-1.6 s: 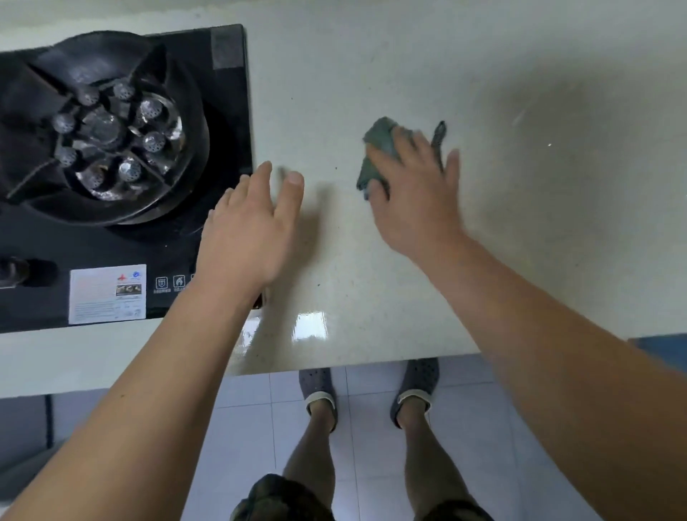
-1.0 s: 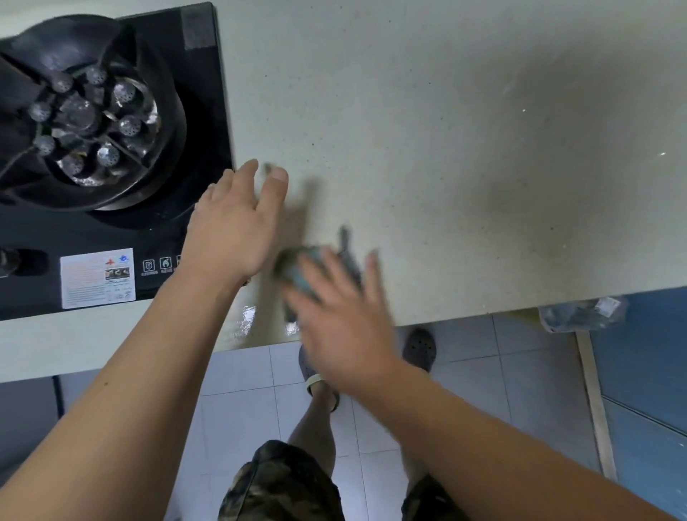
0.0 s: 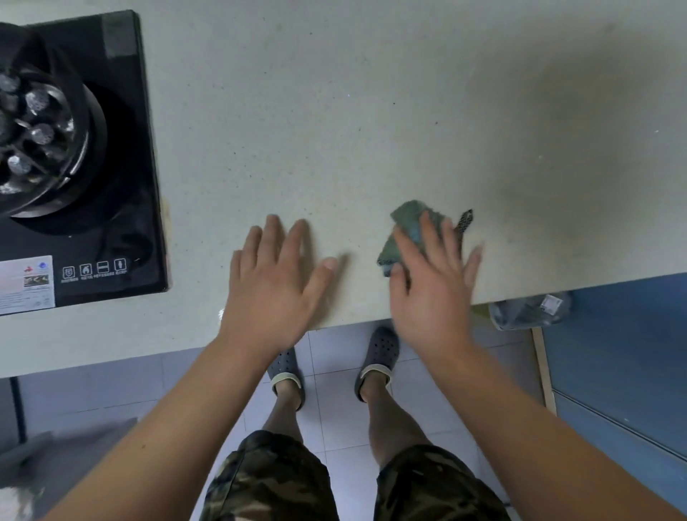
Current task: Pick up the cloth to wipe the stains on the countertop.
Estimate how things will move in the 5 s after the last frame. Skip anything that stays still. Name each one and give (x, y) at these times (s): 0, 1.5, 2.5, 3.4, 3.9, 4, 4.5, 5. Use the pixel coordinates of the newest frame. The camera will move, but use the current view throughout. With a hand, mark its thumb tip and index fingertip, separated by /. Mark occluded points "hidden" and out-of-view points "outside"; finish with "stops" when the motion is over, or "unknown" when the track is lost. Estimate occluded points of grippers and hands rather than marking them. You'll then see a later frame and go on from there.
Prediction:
blue-green cleaning cloth: (416, 232) (257, 183) (348, 78) (493, 212) (630, 210) (560, 243) (569, 122) (533, 27)
left hand: (329, 260)/(301, 221) (215, 179)/(187, 131) (310, 118)/(294, 85) (463, 187)/(433, 143) (529, 212)/(492, 170) (555, 200)/(512, 158) (543, 144)/(516, 100) (519, 37)/outside
right hand: (400, 265)/(398, 228) (265, 221)/(242, 198) (356, 111)/(332, 85) (485, 252)/(477, 206) (608, 235)/(616, 197) (553, 275)/(538, 240) (560, 156)/(554, 118) (531, 61)/(521, 22)

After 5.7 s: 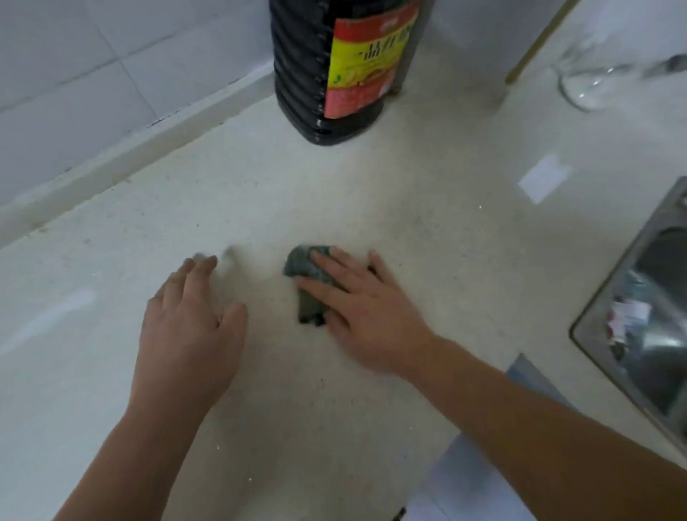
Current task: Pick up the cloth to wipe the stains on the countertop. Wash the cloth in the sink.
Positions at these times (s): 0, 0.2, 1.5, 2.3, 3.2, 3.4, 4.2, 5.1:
blue-green cleaning cloth: (316, 277) (513, 170) outside outside outside outside outside outside
left hand: (229, 307)/(208, 256) (297, 283)/(280, 232) outside outside outside outside outside outside
right hand: (328, 307)/(304, 273) (506, 185)/(512, 160) outside outside outside outside outside outside

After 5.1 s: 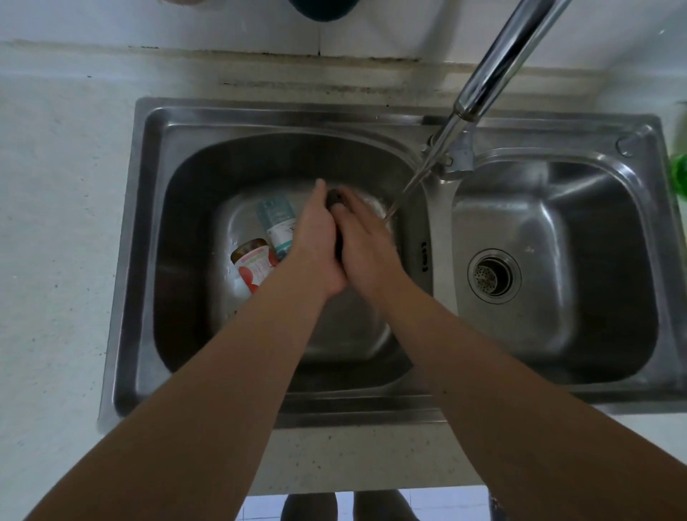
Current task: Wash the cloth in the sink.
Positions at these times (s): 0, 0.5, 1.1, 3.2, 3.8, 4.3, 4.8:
blue-green cleaning cloth: (336, 220) (358, 224) (354, 246) hidden hidden (365, 232) (371, 210)
left hand: (338, 192)/(380, 196) (336, 193)/(377, 210) (351, 202)/(375, 216) (377, 197)/(387, 194) (387, 182)/(396, 199) (371, 176)/(383, 189) (357, 186)/(363, 208)
right hand: (337, 203)/(322, 203) (346, 220)/(342, 199) (348, 201)/(340, 215) (372, 185)/(357, 194) (378, 163)/(353, 204) (357, 172)/(344, 184) (388, 219)/(377, 211)

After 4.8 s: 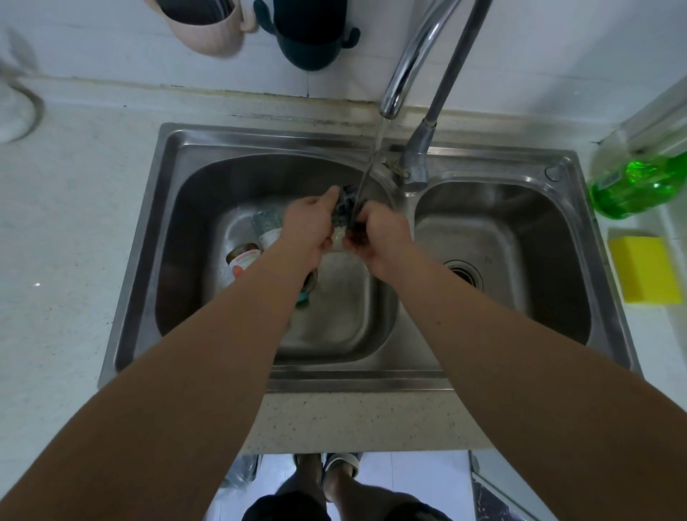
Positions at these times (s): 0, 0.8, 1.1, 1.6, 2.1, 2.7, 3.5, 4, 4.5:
blue-green cleaning cloth: (347, 211) (332, 228) (319, 221) (323, 223) (331, 226) (341, 230) (346, 225) (335, 232) (347, 223)
left hand: (335, 190)/(340, 208) (326, 202)/(353, 213) (310, 182)/(352, 203) (288, 184)/(336, 208) (329, 194)/(358, 212) (347, 202)/(356, 216) (337, 215)/(334, 213) (334, 211)/(354, 207) (353, 188)/(363, 199)
right hand: (360, 219)/(352, 212) (330, 190)/(340, 208) (331, 214)/(315, 203) (318, 223)/(304, 212) (308, 191)/(310, 226) (346, 198)/(333, 216) (366, 225)/(363, 213) (345, 217)/(336, 212) (389, 153)/(368, 168)

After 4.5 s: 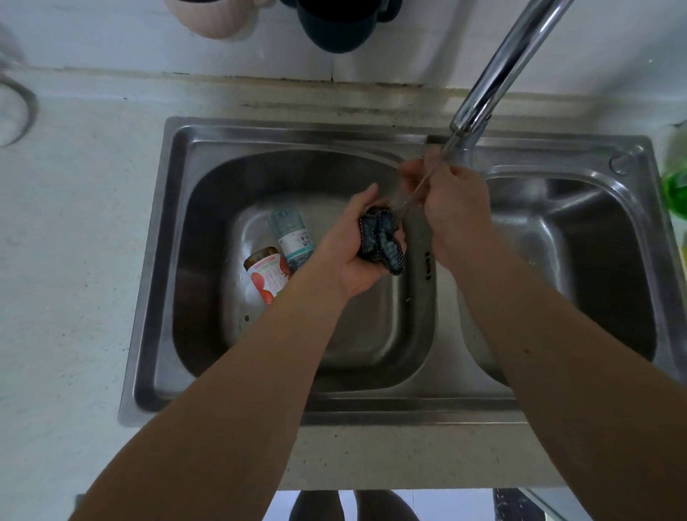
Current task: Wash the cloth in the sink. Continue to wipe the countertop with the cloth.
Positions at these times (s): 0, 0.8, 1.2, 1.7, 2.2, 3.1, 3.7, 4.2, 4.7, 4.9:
blue-green cleaning cloth: (380, 237) (362, 269) (343, 246) hidden hidden (208, 296) (62, 322) (22, 349) outside (17, 264)
left hand: (388, 196)/(399, 210) (350, 246)/(356, 227) (287, 213)/(310, 208) (333, 231)/(350, 240) (316, 233)/(324, 247) (160, 276)/(189, 279) outside/(14, 318) outside outside outside
right hand: (431, 154)/(406, 173) (355, 221)/(331, 227) (341, 215)/(323, 238) (320, 240)/(309, 259) (307, 241)/(302, 265) (216, 257)/(228, 261) (110, 295)/(121, 262) (97, 323)/(89, 313) (49, 265)/(54, 252) (57, 232)/(47, 241)

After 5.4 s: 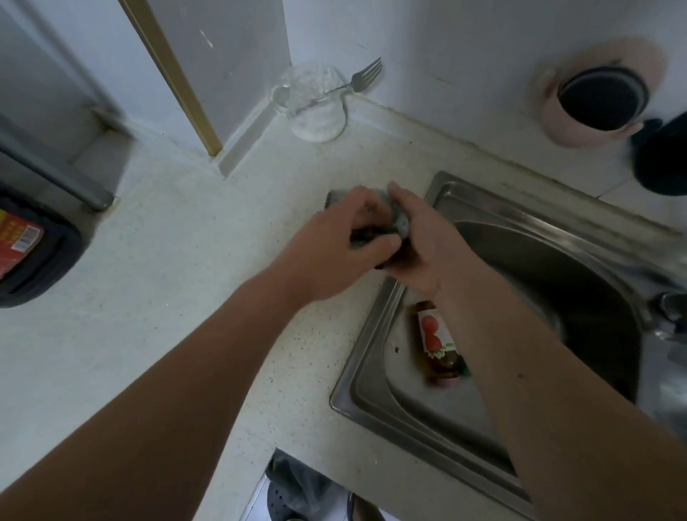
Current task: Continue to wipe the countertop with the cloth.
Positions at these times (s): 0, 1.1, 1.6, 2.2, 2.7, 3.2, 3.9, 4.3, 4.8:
blue-green cleaning cloth: (374, 217) (257, 197) (324, 207) (302, 272) (212, 301) (168, 242) (198, 364) (281, 388) (202, 413)
left hand: (390, 235)/(384, 216) (242, 250)/(216, 226) (234, 244)/(212, 214) (224, 299)/(181, 251) (199, 365)/(113, 305) (173, 385)/(76, 340) (183, 386)/(89, 340) (263, 437)/(175, 354) (111, 499)/(20, 439)
right hand: (386, 194)/(360, 211) (248, 224)/(237, 201) (305, 232)/(310, 200) (261, 317)/(285, 274) (186, 342)/(200, 294) (145, 269)/(157, 238) (190, 423)/(194, 353) (265, 452)/(269, 374) (131, 488)/(187, 397)

